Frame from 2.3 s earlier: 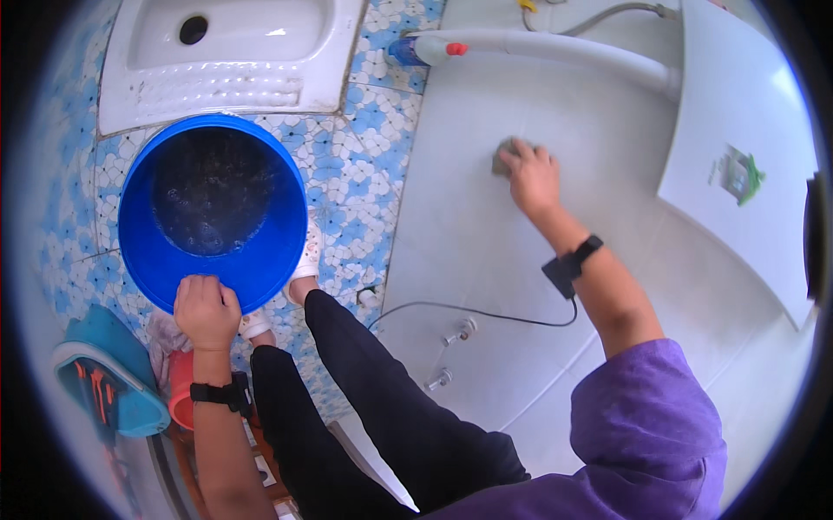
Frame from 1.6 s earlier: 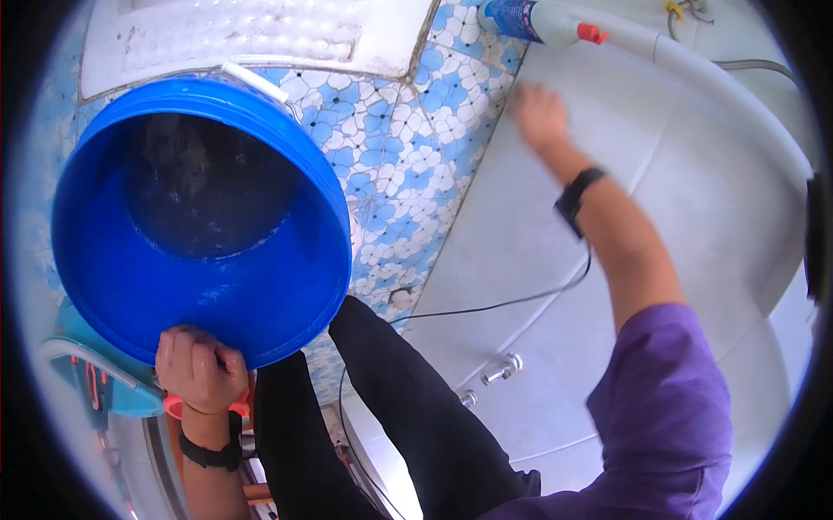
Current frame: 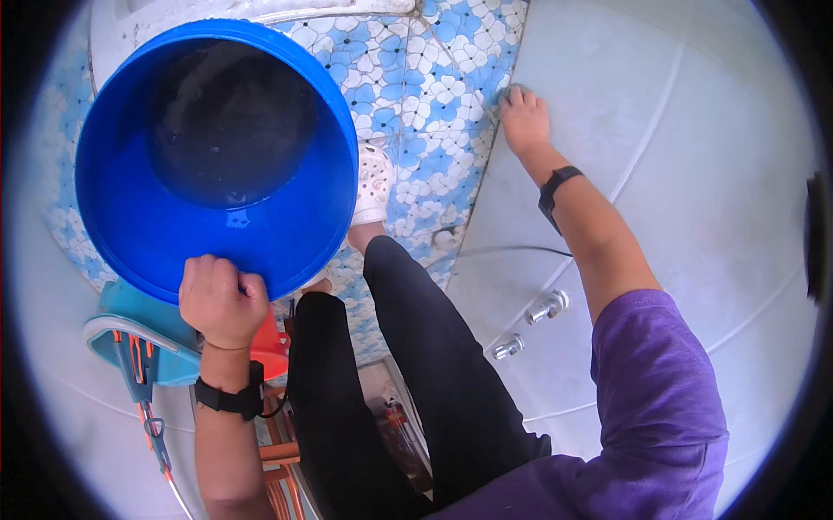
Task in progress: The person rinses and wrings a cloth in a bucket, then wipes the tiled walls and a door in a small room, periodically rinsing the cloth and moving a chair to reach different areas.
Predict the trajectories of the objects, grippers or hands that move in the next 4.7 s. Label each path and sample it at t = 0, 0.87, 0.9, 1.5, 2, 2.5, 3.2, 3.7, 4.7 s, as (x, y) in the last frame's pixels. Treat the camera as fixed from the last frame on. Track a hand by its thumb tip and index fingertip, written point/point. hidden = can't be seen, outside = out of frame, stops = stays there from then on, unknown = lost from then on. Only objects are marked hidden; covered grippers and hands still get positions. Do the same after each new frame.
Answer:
olive green cloth: (508, 95) (521, 269) (522, 264) (597, 373) hidden hidden hidden hidden hidden
left hand: (235, 272)/(231, 279) (238, 257)/(235, 250) (239, 263)/(237, 252) outside unknown
right hand: (508, 110)/(510, 105) (530, 253)/(526, 244) (528, 265)/(523, 257) (670, 381)/(628, 325) unknown

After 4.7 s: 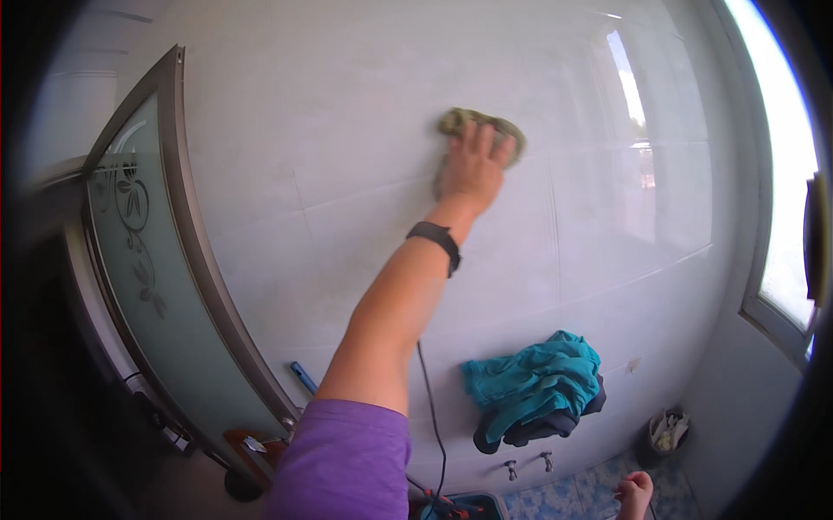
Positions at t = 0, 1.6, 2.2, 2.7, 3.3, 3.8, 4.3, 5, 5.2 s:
olive green cloth: (479, 135) (389, 134) (372, 146) (468, 322) (368, 319) (423, 502) (331, 439) (398, 476) (402, 477)
mop with metal pole and blue grip: (307, 381) (307, 381) (307, 381) (307, 381) (307, 381) (307, 381) (380, 459) (466, 492) (480, 496)
left hand: (497, 162)/(506, 135) (422, 153)/(413, 122) (440, 140)/(442, 110) (467, 333)/(491, 332) (393, 323)/(388, 312) (398, 473)/(406, 470) (334, 409)/(336, 412) (403, 442)/(405, 444) (406, 447)/(407, 449)
right hand: (625, 481)/(626, 478) (653, 491)/(653, 490) outside outside unknown

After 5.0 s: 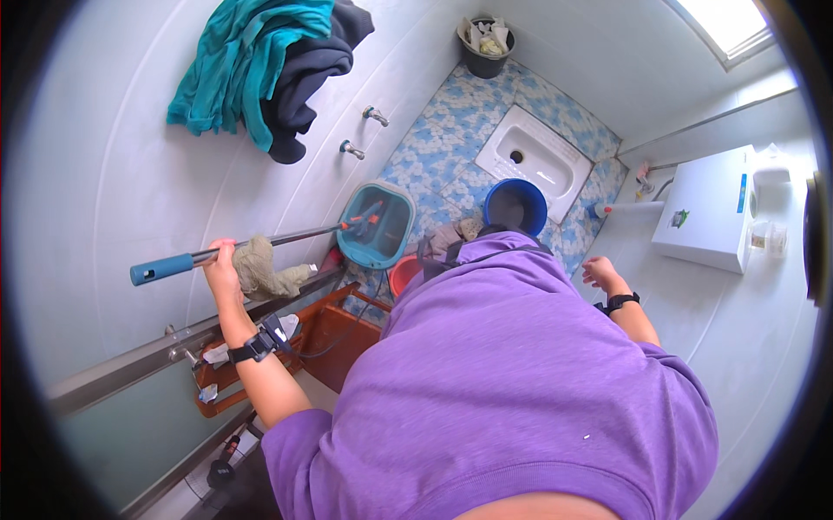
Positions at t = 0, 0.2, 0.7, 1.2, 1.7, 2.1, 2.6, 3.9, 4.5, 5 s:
olive green cloth: (264, 270) (266, 268) (327, 244) (412, 213) (558, 223) (565, 229) (568, 228) (593, 237) (582, 213) (575, 200)
mop with metal pole and blue grip: (276, 240) (286, 237) (286, 230) (305, 241) (319, 221) (320, 188) (321, 172) (397, 100) (369, 98) (264, 134)
teal mop bucket: (376, 225) (376, 225) (376, 225) (376, 225) (376, 225) (376, 225) (376, 225) (406, 181) (424, 155) (414, 160)
left hand: (227, 241)/(231, 240) (232, 242)/(236, 242) (270, 217)/(279, 216) (257, 245)/(258, 242) (252, 241)/(247, 236) (260, 212)/(256, 205) (263, 197)/(259, 192) (345, 141)/(345, 136) (382, 99)/(375, 102) (304, 114)/(292, 129)
right hand: (585, 261)/(583, 263) (577, 245)/(576, 248) (435, 180)/(416, 158) (419, 199)/(416, 190) (568, 211)/(569, 212) (570, 214)/(574, 217) (566, 213)/(571, 211) (594, 222)/(596, 220) (583, 209)/(587, 200) (573, 196)/(579, 187)

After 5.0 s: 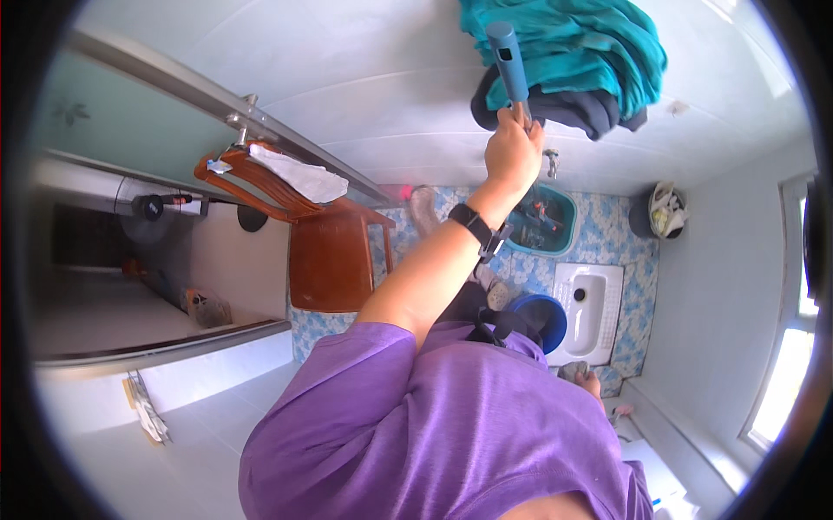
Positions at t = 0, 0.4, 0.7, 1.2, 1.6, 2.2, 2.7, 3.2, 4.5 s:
olive green cloth: (574, 373) (589, 305) (552, 208) (521, 278) (498, 191) (268, 111) (426, 214) (401, 210) (385, 196)
mop with metal pole and blue grip: (523, 120) (542, 142) (526, 186) (494, 204) (533, 160) (552, 139) (557, 151) (526, 160) (591, 256)
left hand: (538, 121)/(518, 117) (508, 139)/(487, 113) (481, 192)/(483, 178) (481, 232)/(496, 188) (493, 204)/(486, 160) (285, 125)/(283, 109) (400, 213)/(394, 195) (398, 223)/(389, 194) (441, 330)/(440, 330)
right hand: (577, 370)/(587, 369) (600, 297)/(603, 296) (564, 200)/(570, 192) (524, 250)/(540, 237) (510, 159)/(515, 160) (529, 143)/(538, 144) (541, 155)/(545, 176) (455, 176)/(464, 159) (389, 190)/(390, 186)

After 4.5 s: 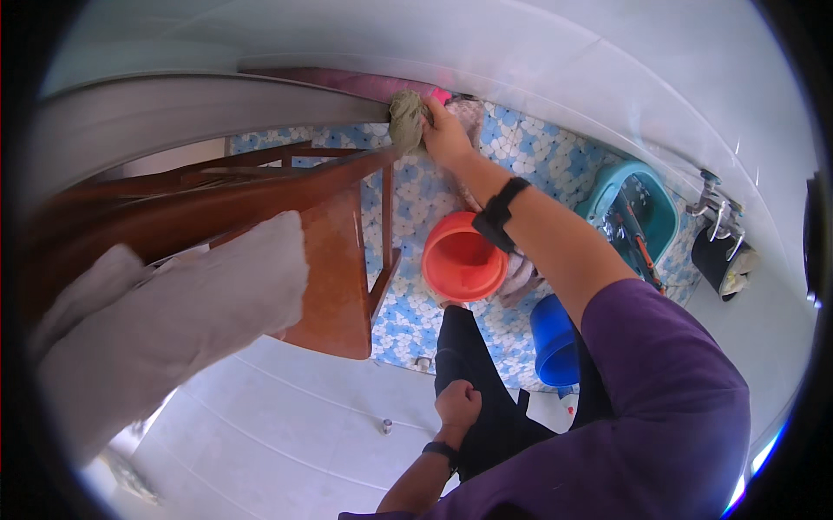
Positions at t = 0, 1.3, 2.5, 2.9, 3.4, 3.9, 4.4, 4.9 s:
olive green cloth: (406, 121) (410, 145) (469, 427) (419, 466) (387, 486) (380, 488) (354, 502) (365, 500)
mop with metal pole and blue grip: (643, 250) (643, 250) (643, 250) (745, 284) (728, 255) (728, 232) (752, 283) (764, 201)
left hand: (471, 386)/(470, 385) (449, 396)/(448, 396) (454, 432)/(449, 411) (416, 483)/(393, 463) (392, 499)/(364, 480) (394, 498)/(361, 481) (364, 512)/(329, 495) (379, 510)/(341, 490)
right hand: (419, 110)/(420, 100) (421, 129)/(430, 125) (605, 410)/(599, 384) (731, 361)/(739, 340) (762, 326)/(762, 326) (748, 329)/(746, 325) (742, 358)/(744, 352) (762, 262)/(759, 271)

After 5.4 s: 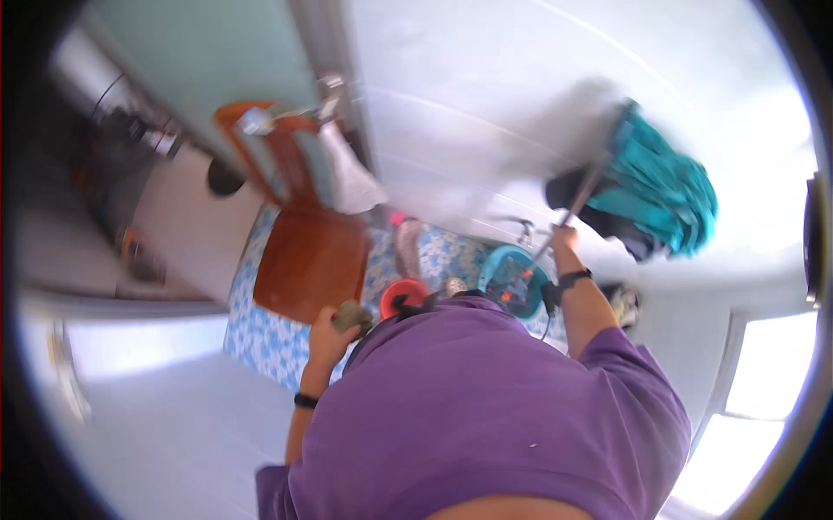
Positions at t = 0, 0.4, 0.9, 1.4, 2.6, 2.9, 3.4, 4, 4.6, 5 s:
olive green cloth: (350, 317) (348, 311) (431, 240) (501, 225) (470, 363) (468, 357) (378, 364) (312, 313) (213, 324) (168, 281)
mop with metal pole and blue grip: (574, 208) (557, 211) (560, 223) stops
brown wooden chair: (306, 221) (306, 221) (306, 221) (306, 220) (293, 249) (288, 281) (260, 310) (303, 310) (230, 327) (199, 315)
left hand: (357, 326)/(338, 312) (360, 316)/(341, 301) (415, 254)/(410, 229) (252, 135)/(243, 117) (214, 190)/(220, 173) (188, 269)/(197, 238) (178, 338)/(192, 306) (108, 297)/(117, 280) (97, 341)/(94, 333) (68, 343)/(79, 337)
right hand: (551, 222)/(558, 226) (554, 234)/(565, 231) (432, 271)/(426, 220) (505, 241)/(505, 204) (463, 376)/(492, 347) (460, 369)/(488, 341) (379, 321)/(374, 326) (314, 293)/(304, 299) (208, 291)/(208, 303) (161, 243)/(161, 263)

